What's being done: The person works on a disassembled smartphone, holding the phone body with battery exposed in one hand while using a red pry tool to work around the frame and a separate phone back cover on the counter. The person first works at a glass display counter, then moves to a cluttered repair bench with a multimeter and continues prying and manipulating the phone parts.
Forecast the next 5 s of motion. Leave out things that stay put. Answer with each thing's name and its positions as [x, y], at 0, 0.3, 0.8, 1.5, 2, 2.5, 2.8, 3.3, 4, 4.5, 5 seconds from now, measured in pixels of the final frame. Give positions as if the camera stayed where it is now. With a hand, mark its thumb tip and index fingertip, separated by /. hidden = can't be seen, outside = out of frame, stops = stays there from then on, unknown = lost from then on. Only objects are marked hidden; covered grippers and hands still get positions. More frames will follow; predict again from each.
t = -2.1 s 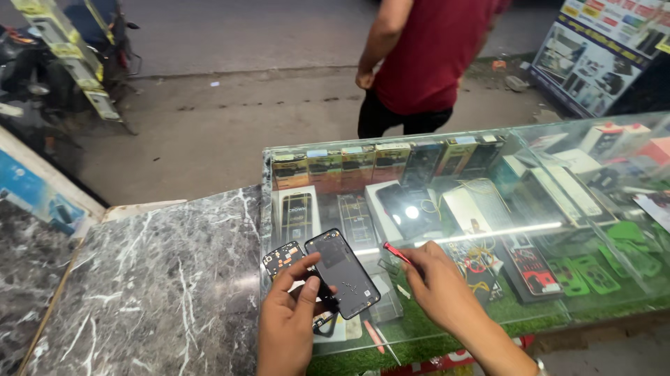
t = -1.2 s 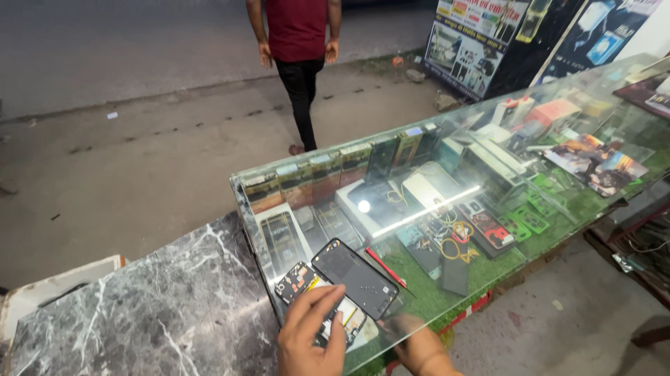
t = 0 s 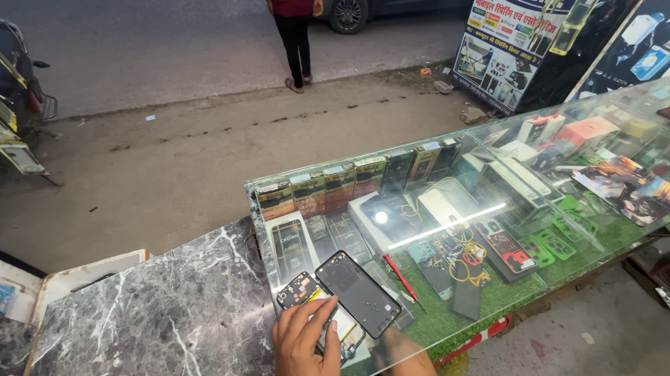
red and white toothbrush: hidden hidden hidden outside [390, 355] [372, 348] [378, 332] [386, 319] [433, 272] [425, 284] [425, 284]
small black phone speaker module: hidden hidden [324, 323] [312, 332] [321, 342] [318, 332] [321, 333] [321, 333] [330, 341] [337, 348] [338, 355]
left hand: [333, 328]/[334, 300] [331, 327]/[332, 301] [330, 327]/[330, 300] [327, 324]/[323, 312] [337, 333]/[333, 323] [325, 327]/[316, 323] [331, 327]/[324, 323] [332, 331]/[325, 325] [342, 340]/[336, 329] [349, 346]/[345, 335] [349, 348]/[343, 339]
right hand: [371, 349]/[374, 319] [369, 350]/[370, 321] [374, 351]/[370, 325] outside/[388, 361] [403, 365]/[392, 339] [394, 361]/[388, 342] [405, 357]/[395, 334] [399, 347]/[395, 331] [444, 294]/[437, 280] [417, 309]/[419, 291] [368, 340]/[382, 316]

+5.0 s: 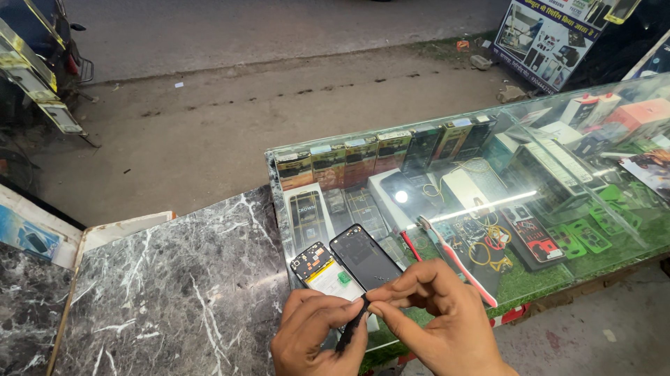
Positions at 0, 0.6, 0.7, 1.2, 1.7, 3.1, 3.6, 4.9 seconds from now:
small black phone speaker module: [353, 323] [356, 324] [357, 323] [355, 325] [354, 325] [357, 324] [357, 294] [360, 311]
left hand: [364, 317]/[358, 307] [362, 318]/[359, 306] [363, 318]/[361, 304] [368, 316]/[361, 308] [364, 316]/[358, 306] [374, 324]/[366, 314] [349, 302]/[361, 286] [358, 317]/[368, 301]
right hand: [383, 311]/[399, 289] [382, 308]/[395, 294] [382, 307]/[394, 295] [387, 307]/[396, 281] [379, 306]/[384, 286] [411, 297]/[438, 275] outside/[408, 364] [390, 313]/[381, 295]

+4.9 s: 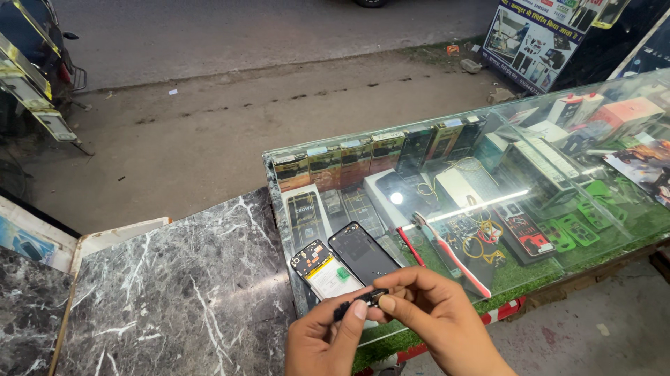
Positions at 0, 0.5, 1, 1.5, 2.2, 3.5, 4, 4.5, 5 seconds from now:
small black phone speaker module: [361, 303] [354, 303] [390, 297] [366, 358] [371, 319] [363, 308] [362, 297] [344, 305] [343, 306]
phone body with exposed battery: [332, 281] [332, 281] [332, 281] [327, 290] [306, 304] [328, 270] stops
left hand: [359, 308]/[369, 293] [355, 317]/[351, 301] [321, 313]/[290, 287] [325, 293]/[286, 276] [309, 313]/[289, 289] [320, 287]/[314, 245] [322, 286]/[312, 244] [321, 287]/[309, 245] [323, 296]/[310, 246]
right hand: [390, 303]/[381, 287] [383, 301]/[370, 283] [387, 294]/[382, 289] [362, 368]/[364, 354] [370, 325]/[368, 322] [378, 300]/[373, 288] [382, 297]/[372, 290] [358, 300]/[360, 291] [359, 297]/[359, 291]

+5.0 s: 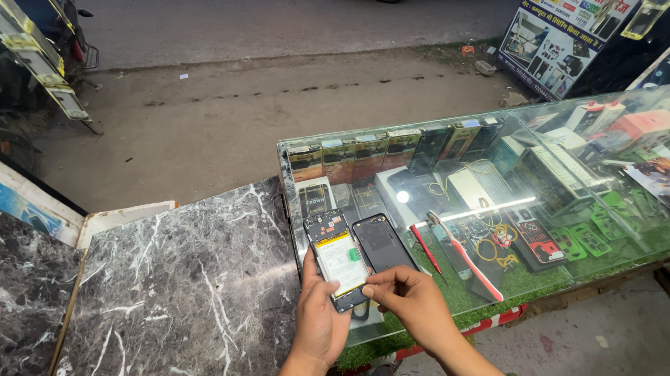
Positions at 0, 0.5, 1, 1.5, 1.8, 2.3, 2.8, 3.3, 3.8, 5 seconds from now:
small black phone speaker module: [352, 299] [355, 299] [357, 296] [358, 293] [354, 288] [358, 269] [376, 278] [372, 284] [370, 286] [352, 297]
phone body with exposed battery: [339, 261] [340, 262] [339, 260] [339, 259] [338, 259] [344, 246] [350, 246] [350, 251] [348, 253] [337, 261]
left hand: [335, 287]/[323, 237] [343, 302]/[326, 237] [341, 300]/[326, 232] [343, 299]/[328, 232] [336, 292]/[330, 237] [337, 269]/[343, 233] [362, 282]/[338, 216] [351, 293]/[337, 223] [358, 294]/[331, 224] [334, 267]/[336, 239]
right hand: [369, 291]/[368, 284] [367, 290]/[372, 280] [376, 288]/[381, 279] [380, 283]/[394, 279] [383, 279]/[390, 274] [389, 268]/[381, 253] [383, 276]/[388, 258] [378, 281]/[386, 267] [375, 287]/[384, 270] [427, 262]/[432, 250]

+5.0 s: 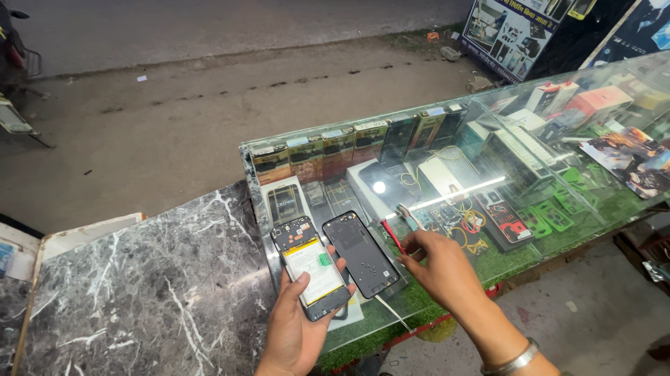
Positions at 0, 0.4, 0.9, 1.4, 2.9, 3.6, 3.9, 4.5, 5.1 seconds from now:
red precision screwdriver: [397, 242] [390, 236] [358, 259] [346, 266] [348, 256] [344, 266] [341, 270] [320, 294] [322, 299]
left hand: [307, 276]/[307, 245] [315, 287]/[309, 240] stops
right hand: [403, 258]/[407, 245] [397, 255]/[389, 236] [366, 273]/[365, 258] [363, 278]/[354, 251] [349, 280]/[381, 218] [341, 285]/[368, 229] [341, 288]/[367, 235] [346, 290]/[346, 266] [344, 279]/[354, 265]

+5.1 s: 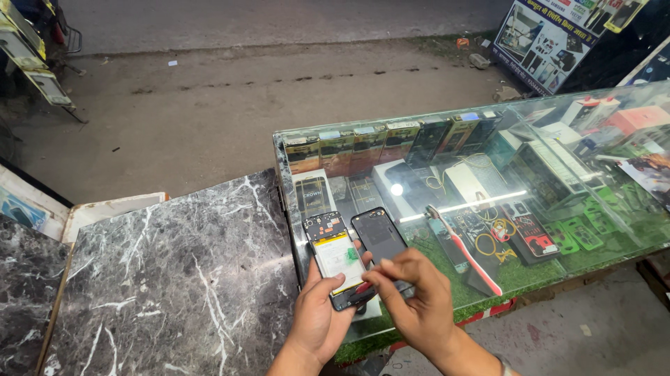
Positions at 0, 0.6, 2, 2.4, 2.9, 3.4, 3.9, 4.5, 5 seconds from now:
red precision screwdriver: [365, 286] [363, 285] [410, 257] [415, 255] [406, 265] [403, 282] [403, 287] [395, 289] [417, 262]
left hand: [341, 277]/[339, 236] [341, 277]/[340, 236] [342, 278]/[339, 237] [342, 277]/[338, 234] [342, 277]/[340, 237] [336, 267]/[340, 238] [329, 263]/[337, 238] stops
right hand: [372, 274]/[384, 261] [369, 285]/[381, 263] [404, 271]/[403, 239] [403, 271]/[426, 235] [385, 283]/[412, 250] [378, 294]/[406, 271] [384, 294]/[403, 278] [379, 296]/[403, 278] [418, 270]/[421, 224]

